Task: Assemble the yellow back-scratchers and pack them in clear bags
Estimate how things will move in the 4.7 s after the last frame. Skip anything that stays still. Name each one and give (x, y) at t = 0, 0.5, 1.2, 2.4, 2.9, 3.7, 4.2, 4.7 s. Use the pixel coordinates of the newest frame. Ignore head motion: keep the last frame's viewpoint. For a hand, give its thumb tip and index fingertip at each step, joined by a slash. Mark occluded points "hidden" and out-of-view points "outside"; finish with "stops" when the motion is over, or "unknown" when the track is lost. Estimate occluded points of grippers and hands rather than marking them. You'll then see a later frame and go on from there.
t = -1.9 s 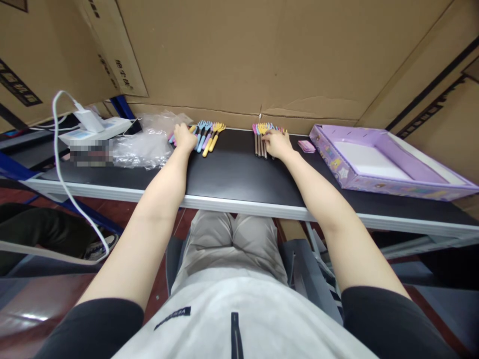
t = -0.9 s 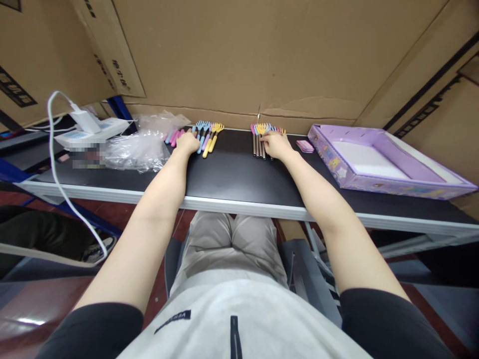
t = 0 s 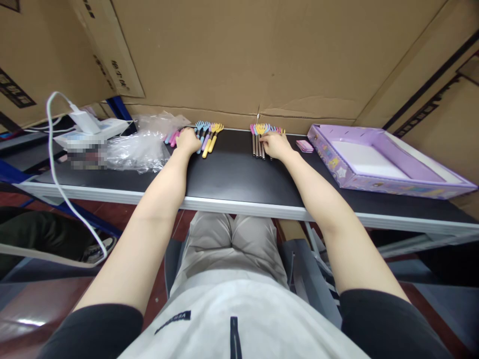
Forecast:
blue back-scratcher: (198, 130) (201, 130) (207, 130) (261, 128) (266, 136) (267, 130) (287, 124) (276, 129)
blue handle grip: hidden hidden hidden (245, 134) (244, 138) (244, 132) (208, 120) (204, 123)
blue back-scratcher: (204, 133) (207, 133) (214, 133) stops
blue handle grip: (201, 146) (206, 146) (212, 146) hidden hidden hidden (217, 146) (217, 146)
purple back-scratcher: (210, 132) (212, 131) (218, 131) hidden hidden hidden (221, 132) (221, 132)
purple handle grip: (205, 143) (210, 143) (217, 143) hidden hidden hidden (222, 143) (222, 143)
yellow back-scratcher: (212, 135) (215, 135) (222, 135) (225, 133) stops
yellow handle grip: (207, 149) (213, 149) (220, 149) hidden hidden (226, 150) stops
yellow back-scratcher: (217, 132) (220, 132) (227, 132) stops
yellow handle grip: (212, 145) (218, 144) (224, 145) hidden hidden (229, 146) stops
left hand: (195, 140)/(197, 135) (200, 138)/(201, 137) (207, 139)/(208, 141) (239, 138)/(240, 137) (236, 140)/(240, 140) (236, 135)/(238, 137) (207, 127)/(211, 128) (204, 127)/(208, 122)
right hand: (264, 141)/(257, 143) (264, 141)/(256, 142) (264, 141)/(256, 142) (252, 133)/(244, 127) (247, 138)/(245, 140) (248, 131)/(244, 135) (282, 125)/(278, 127) (270, 131)/(264, 129)

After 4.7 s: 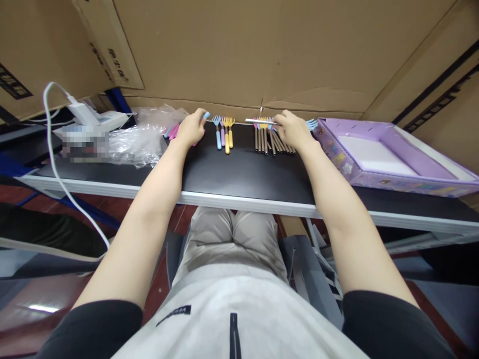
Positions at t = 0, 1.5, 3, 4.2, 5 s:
blue back-scratcher: (280, 123) (281, 130) (276, 134) hidden hidden
blue handle grip: (205, 117) (202, 126) hidden (200, 128) hidden
blue back-scratcher: (217, 128) (217, 128) (216, 121) (270, 124) (303, 113)
blue handle grip: (219, 141) (219, 141) (215, 135) (245, 125) (208, 113)
left hand: (205, 121)/(209, 115) (202, 135)/(205, 126) (218, 137)/(215, 132) (236, 128)/(238, 130) (201, 117)/(204, 117)
right hand: (273, 125)/(268, 122) (279, 136)/(272, 132) (280, 132)/(270, 127) (252, 126)/(247, 128) (303, 116)/(299, 112)

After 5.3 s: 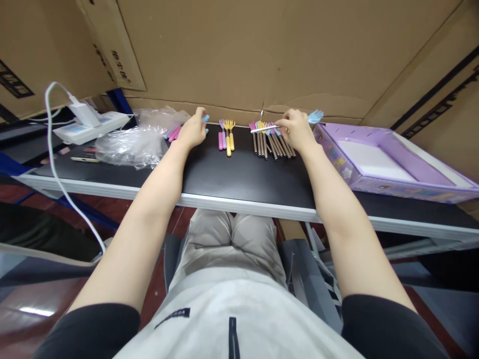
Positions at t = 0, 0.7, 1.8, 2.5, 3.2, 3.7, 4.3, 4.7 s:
blue back-scratcher: (284, 125) (277, 134) hidden (276, 135) hidden hidden hidden hidden
blue handle grip: (205, 120) (204, 131) hidden (206, 131) stops
pink handle grip: (220, 141) (220, 141) (222, 143) (214, 136) (210, 134) stops
left hand: (207, 126)/(211, 111) (206, 134)/(209, 126) (221, 137)/(220, 141) (216, 138)/(208, 129) (209, 137)/(203, 132) (212, 133)/(203, 134) (210, 133)/(205, 131) (211, 131)/(200, 134)

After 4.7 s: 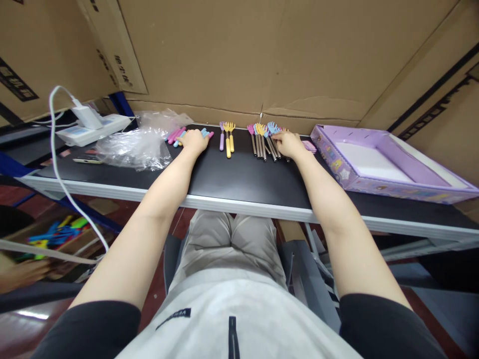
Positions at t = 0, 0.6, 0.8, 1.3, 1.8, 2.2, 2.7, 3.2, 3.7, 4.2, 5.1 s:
purple back-scratcher: (222, 130) (222, 130) (222, 130) (217, 128) (252, 109) (268, 132) (267, 131) (294, 112) (290, 116) (284, 123) (277, 139)
purple handle grip: (222, 142) (222, 142) (222, 142) (214, 139) (237, 123) (247, 133) (246, 132) (213, 118) (212, 124) hidden hidden
left hand: (211, 133)/(200, 136) (207, 133)/(200, 134) (216, 134)/(216, 135) (216, 138)/(216, 135) (235, 132)/(234, 127) (237, 137)/(242, 133) (240, 135)/(241, 139) (207, 124)/(210, 120) (211, 133)/(217, 125) (217, 141)/(221, 129) (229, 147)/(226, 144)
right hand: (278, 141)/(267, 139) (277, 141)/(266, 140) (277, 141)/(267, 141) (278, 141)/(267, 138) (269, 131)/(261, 113) (259, 135)/(252, 134) (249, 133)/(245, 137) (297, 118)/(292, 114) (288, 119)/(280, 112) (284, 123)/(273, 117) (271, 131)/(268, 113)

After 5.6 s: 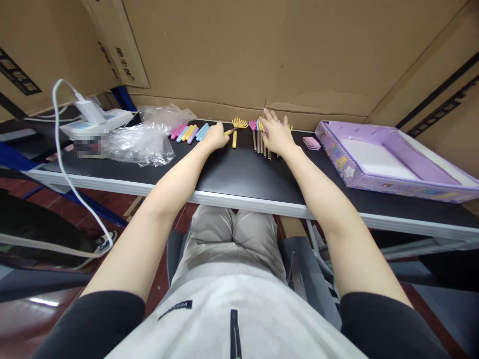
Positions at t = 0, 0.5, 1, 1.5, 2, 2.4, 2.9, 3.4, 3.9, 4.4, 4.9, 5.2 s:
yellow back-scratcher: (236, 128) (253, 121) (268, 131) (268, 131) (271, 127) (300, 124) (285, 126) (294, 117) (278, 131) (273, 132) (269, 139) (269, 139)
yellow handle grip: (227, 134) (236, 126) (247, 133) (246, 133) (245, 129) (212, 121) (221, 124) (223, 129) (225, 133) hidden hidden hidden
yellow back-scratcher: (235, 129) (235, 129) (235, 129) (235, 129) (235, 129) (235, 129) (235, 129) (235, 129) (235, 129) (238, 128) (258, 109) (281, 120)
yellow handle grip: (234, 140) (234, 140) (234, 140) (234, 140) (234, 140) (234, 140) (234, 140) (234, 140) (234, 140) (234, 137) (246, 122) (263, 128)
left hand: (224, 136)/(224, 130) (232, 130)/(236, 125) (242, 137)/(245, 137) (243, 135)/(245, 136) (242, 132)/(243, 131) (211, 122)/(212, 123) (218, 136)/(225, 123) (220, 138)/(226, 128) (224, 137)/(229, 134) (234, 142)/(230, 142) (241, 132)/(243, 127) (249, 137)/(254, 133)
right hand: (263, 132)/(254, 114) (258, 133)/(250, 115) (253, 135)/(247, 136) (250, 133)/(247, 138) (256, 128)/(252, 132) (295, 123)/(290, 125) (278, 129)/(272, 123) (285, 118)/(277, 119) (276, 130)/(267, 132) (273, 133)/(265, 133) (271, 127)/(262, 117) (270, 123)/(260, 122)

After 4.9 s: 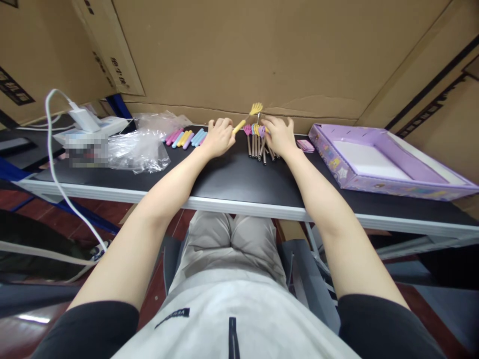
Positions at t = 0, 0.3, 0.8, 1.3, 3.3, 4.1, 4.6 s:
yellow back-scratcher: (249, 116) (272, 125) (265, 130) (304, 117) (278, 138) stops
yellow handle grip: (238, 128) (255, 134) (247, 133) (204, 118) (218, 139) stops
left hand: (235, 137)/(238, 132) (244, 142)/(249, 138) (242, 137)/(242, 137) (202, 121)/(202, 118) (218, 139)/(221, 136) (211, 137)/(215, 138) (214, 141)/(216, 139)
right hand: (265, 131)/(256, 122) (264, 127)/(254, 127) (248, 133)/(247, 139) (301, 116)/(297, 116) (279, 137)/(273, 129) (271, 139)/(261, 136) (267, 146)/(255, 140)

